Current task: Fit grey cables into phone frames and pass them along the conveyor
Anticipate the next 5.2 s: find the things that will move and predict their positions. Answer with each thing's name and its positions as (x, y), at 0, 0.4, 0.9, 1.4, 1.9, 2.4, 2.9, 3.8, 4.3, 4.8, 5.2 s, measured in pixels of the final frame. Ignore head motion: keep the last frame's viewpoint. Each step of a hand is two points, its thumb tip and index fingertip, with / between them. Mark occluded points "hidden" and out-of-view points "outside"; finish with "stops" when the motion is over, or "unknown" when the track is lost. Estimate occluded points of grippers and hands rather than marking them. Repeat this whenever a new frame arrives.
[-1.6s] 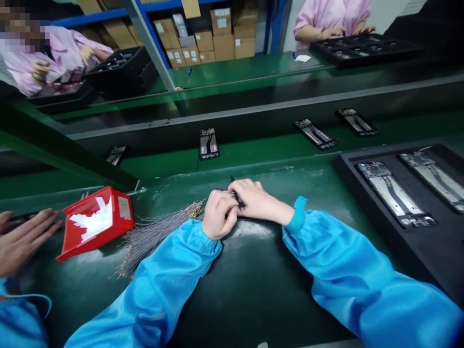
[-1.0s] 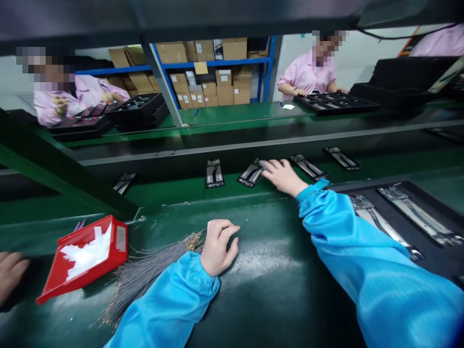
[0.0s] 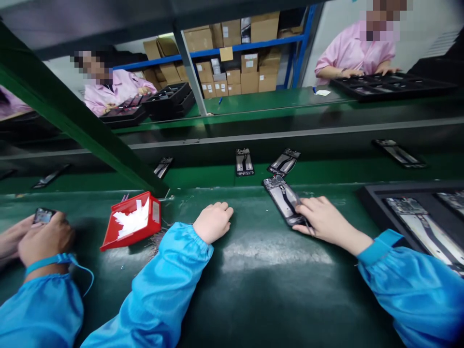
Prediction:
black phone frame with silver plate: (286, 201) (282, 217) (288, 225) (287, 223) (287, 223) (287, 223) (287, 224) (287, 224) (286, 224) (288, 226) (291, 226)
black tweezers: hidden (270, 242) (273, 216) (279, 217) (279, 215) (279, 216) (278, 216) (277, 219) (278, 221) (278, 224) (339, 225)
thin grey cable: hidden hidden hidden (257, 223) (257, 222) (257, 222) (257, 222) (258, 223) (258, 223) (254, 227) (245, 237)
left hand: (227, 224)/(228, 220) (238, 219)/(238, 219) (254, 224)/(255, 226) (256, 224)/(255, 226) (256, 224)/(255, 226) (256, 224)/(255, 226) (256, 225)/(254, 227) (257, 225)/(253, 229) (256, 225)/(254, 230) (250, 228)/(252, 228) (255, 244)/(271, 253)
right hand: (295, 224)/(298, 213) (264, 236)/(263, 237) (263, 217)/(259, 219) (265, 218)/(268, 219) (266, 217)/(266, 219) (266, 217)/(266, 219) (265, 217)/(266, 220) (264, 220)/(264, 222) (264, 222)/(263, 224) (269, 220)/(269, 224) (327, 220)/(330, 228)

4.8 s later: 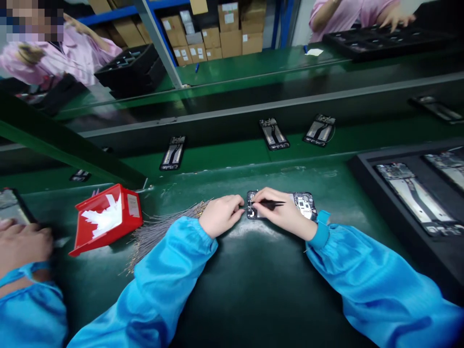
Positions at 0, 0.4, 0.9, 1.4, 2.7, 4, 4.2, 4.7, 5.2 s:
black phone frame with silver plate: (281, 206) (284, 205) (250, 203) stops
black tweezers: (270, 203) (332, 197) (304, 209) (305, 214) (306, 216) (295, 211) (287, 214) (286, 213) (284, 211)
thin grey cable: (245, 208) (237, 220) (225, 237) (210, 258) (263, 219) (266, 215) (267, 213) (268, 219) (269, 219)
left hand: (242, 210)/(244, 209) (247, 226)/(264, 232) (256, 227)/(252, 228) (234, 203)/(235, 204) (261, 219)/(258, 221) (267, 216)/(267, 218) (268, 214)/(267, 216) (266, 222)/(274, 224) (266, 224)/(274, 223)
right hand: (261, 200)/(260, 204) (320, 193)/(323, 200) (290, 208)/(292, 215) (288, 213)/(287, 219) (285, 216)/(287, 223) (281, 211)/(273, 205) (278, 218)/(269, 208) stops

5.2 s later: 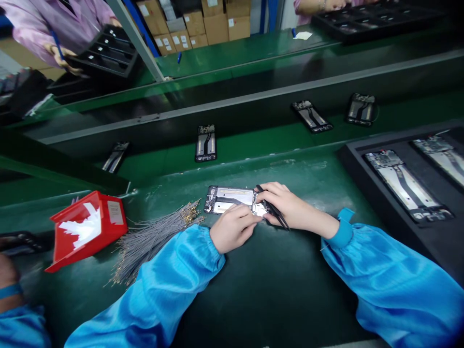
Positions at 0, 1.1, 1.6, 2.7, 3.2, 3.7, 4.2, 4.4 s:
black phone frame with silver plate: (236, 201) (237, 203) (236, 203) (233, 204) (233, 203) (234, 202) (237, 203) (248, 202)
black tweezers: (273, 208) (267, 203) (265, 203) (257, 201) (258, 200) (253, 201) (251, 202) (267, 173)
thin grey cable: (257, 217) (252, 223) (249, 223) (234, 228) (235, 224) (237, 218) hidden hidden
left hand: (255, 223)/(264, 221) (243, 218)/(255, 219) (244, 218)/(255, 219) (241, 221)/(248, 227) (239, 213)/(245, 216) (240, 213)/(244, 217) (240, 221)/(245, 208) (235, 215)/(241, 188)
right hand: (267, 214)/(257, 204) (264, 213)/(256, 201) (262, 214)/(254, 200) (255, 213)/(251, 198) (254, 213)/(251, 199) (253, 213)/(246, 200) (251, 214)/(245, 198) (265, 181)/(262, 167)

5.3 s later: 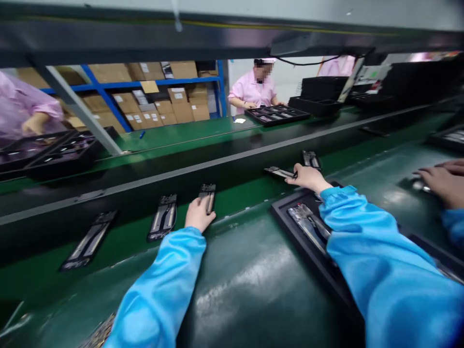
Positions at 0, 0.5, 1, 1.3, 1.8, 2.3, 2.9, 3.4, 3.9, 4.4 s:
black phone frame with silver plate: (207, 200) (208, 300) (200, 306) (200, 306) (200, 306) (200, 306) (211, 278) (214, 272) stops
black phone frame with silver plate: (281, 174) (345, 217) (340, 214) (335, 223) (317, 221) (295, 218) stops
black tweezers: (306, 240) (362, 239) (357, 233) (356, 236) hidden hidden (208, 278) (203, 270) (207, 267) (205, 267)
left hand: (212, 211)/(209, 196) (193, 334)/(210, 311) (126, 329)/(135, 301) (123, 323)/(128, 318) (127, 320)/(131, 314) (153, 301)/(157, 302) (173, 293)/(180, 290) (180, 291)/(185, 292) stops
right hand: (287, 180)/(295, 173) (343, 235)/(356, 236) (342, 231)/(354, 229) (342, 236)/(355, 232) unknown

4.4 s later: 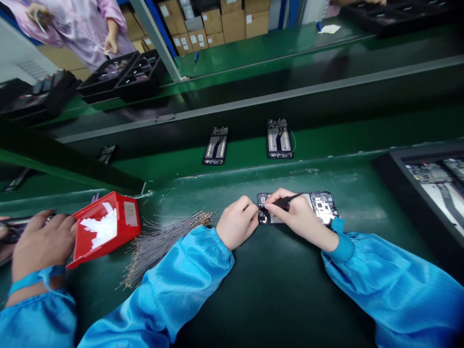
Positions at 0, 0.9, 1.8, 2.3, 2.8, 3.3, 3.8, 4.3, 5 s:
black phone frame with silver plate: (297, 209) (297, 209) (300, 213) (272, 211) (262, 212) stops
black tweezers: (284, 201) (283, 201) (286, 212) (336, 204) (331, 224) (328, 224) (329, 225) (324, 239) (300, 218)
thin grey cable: (259, 209) (259, 209) (254, 210) (273, 226) (288, 230) (287, 230) (287, 230) (287, 231) (284, 223)
left hand: (256, 212)/(257, 216) (256, 213)/(257, 216) (250, 210)/(251, 209) (270, 235)/(265, 235) (285, 230)/(279, 232) (285, 232)/(279, 234) (285, 231)/(279, 233) (285, 231)/(278, 233) (282, 222)/(282, 224)
right hand: (267, 204)/(267, 207) (267, 204)/(267, 207) (277, 207)/(277, 212) (319, 206)/(319, 207) (308, 224)/(308, 229) (304, 226)/(304, 229) (305, 226)/(305, 229) (303, 235)/(301, 239) (296, 220)/(294, 220)

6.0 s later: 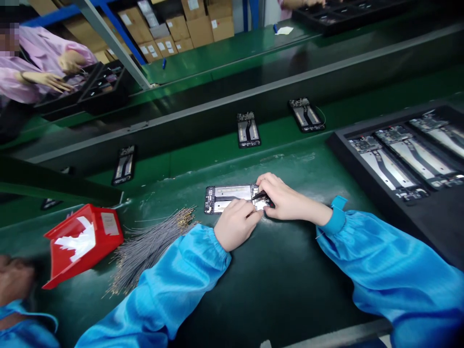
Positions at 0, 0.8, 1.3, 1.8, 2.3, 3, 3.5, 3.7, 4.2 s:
black phone frame with silver plate: (237, 199) (234, 201) (232, 200) (233, 200) (233, 201) (232, 201) (233, 202) (234, 202) (219, 145)
black phone frame with silver plate: (248, 129) (248, 129) (248, 129) (248, 129) (248, 129) (248, 129) (248, 129) (248, 129) (288, 118)
black tweezers: (265, 197) (261, 196) (258, 195) (254, 195) (247, 193) (244, 196) (241, 194) (241, 195) (273, 133)
thin grey cable: (260, 212) (251, 213) (249, 214) (247, 213) (246, 214) (244, 213) (244, 213) (245, 213) hidden
left hand: (260, 216)/(262, 214) (244, 213)/(254, 213) (244, 213)/(254, 214) (242, 212)/(250, 214) (242, 214)/(250, 216) (241, 208)/(246, 210) (241, 210)/(245, 213) (241, 214)/(245, 218) (231, 159)/(231, 155)
right hand: (268, 205)/(260, 197) (262, 206)/(257, 193) (262, 207)/(256, 194) (256, 206)/(255, 194) (254, 207)/(253, 194) (251, 206)/(252, 195) (251, 206)/(249, 195) (251, 207)/(249, 195) (273, 140)/(280, 133)

